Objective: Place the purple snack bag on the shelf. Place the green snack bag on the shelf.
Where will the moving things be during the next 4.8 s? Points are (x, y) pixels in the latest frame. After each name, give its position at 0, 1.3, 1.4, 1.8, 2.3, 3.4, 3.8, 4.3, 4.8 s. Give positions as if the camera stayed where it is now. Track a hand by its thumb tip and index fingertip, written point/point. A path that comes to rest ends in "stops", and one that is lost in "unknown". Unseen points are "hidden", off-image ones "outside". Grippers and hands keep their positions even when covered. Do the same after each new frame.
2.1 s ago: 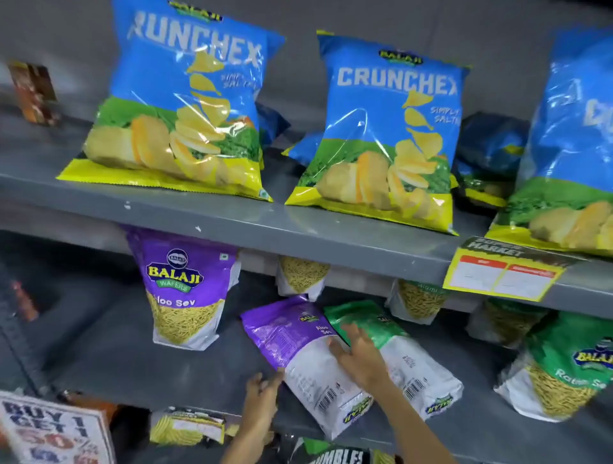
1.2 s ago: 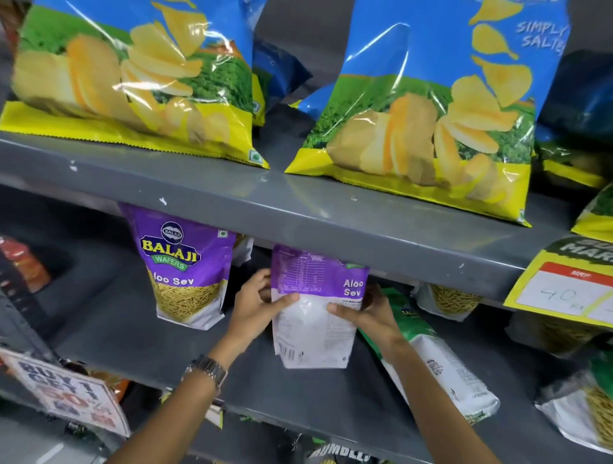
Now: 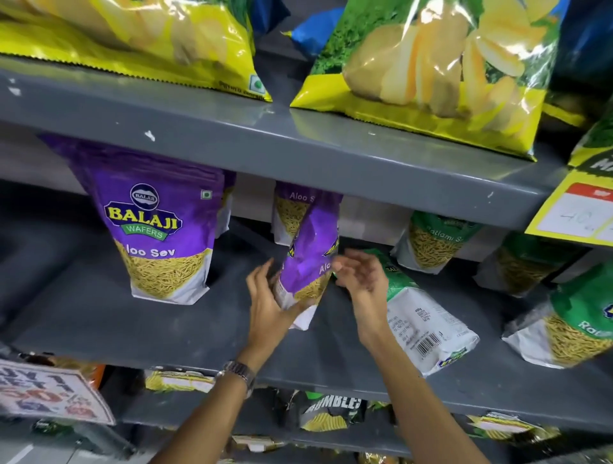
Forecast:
green Ratlami Sev snack bag: (417, 314) (417, 314) (417, 314) (439, 320) (502, 292) (497, 300) (488, 290) (503, 294) (521, 297)
left hand: (320, 303)/(279, 261) (344, 326)/(323, 315) (377, 325)/(359, 314) (412, 316)/(400, 315) (453, 297)/(442, 279) (489, 333)/(446, 293) (450, 312)/(425, 275) (479, 317)/(450, 286) (578, 337)/(554, 310)
right hand: (333, 268)/(343, 251) (426, 268)/(435, 268) (429, 292)/(432, 290) (440, 324)/(439, 315) (485, 327)/(496, 296) (514, 305)/(532, 285) (492, 314)/(499, 288) (492, 316)/(505, 295) outside

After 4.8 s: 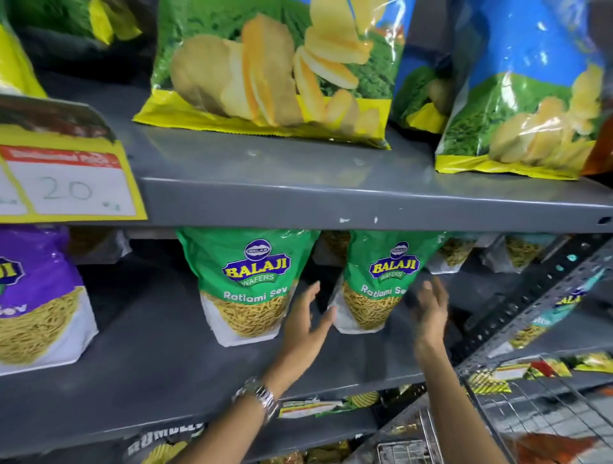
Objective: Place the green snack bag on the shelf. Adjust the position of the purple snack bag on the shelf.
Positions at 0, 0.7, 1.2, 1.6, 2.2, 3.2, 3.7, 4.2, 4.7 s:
purple Aloo Sev snack bag: (34, 297) (34, 297) (34, 297) (34, 297) (34, 297) (34, 297) (11, 296) outside outside
green Ratlami Sev snack bag: (249, 282) (249, 282) (249, 282) (249, 282) (268, 319) (287, 324) stops
green Ratlami Sev snack bag: (383, 277) (405, 299) (412, 313) stops
left hand: (338, 305)/(327, 281) (366, 309)/(356, 312) (329, 341)/(313, 326) (223, 288)/(202, 280) (222, 344)/(228, 333) outside outside outside outside
right hand: (421, 278)/(426, 273) (432, 319)/(427, 309) (431, 352)/(439, 344) (302, 289)/(308, 273) (312, 334)/(310, 339) (85, 311)/(106, 294) (49, 342)/(44, 336) (32, 378)/(34, 371) outside

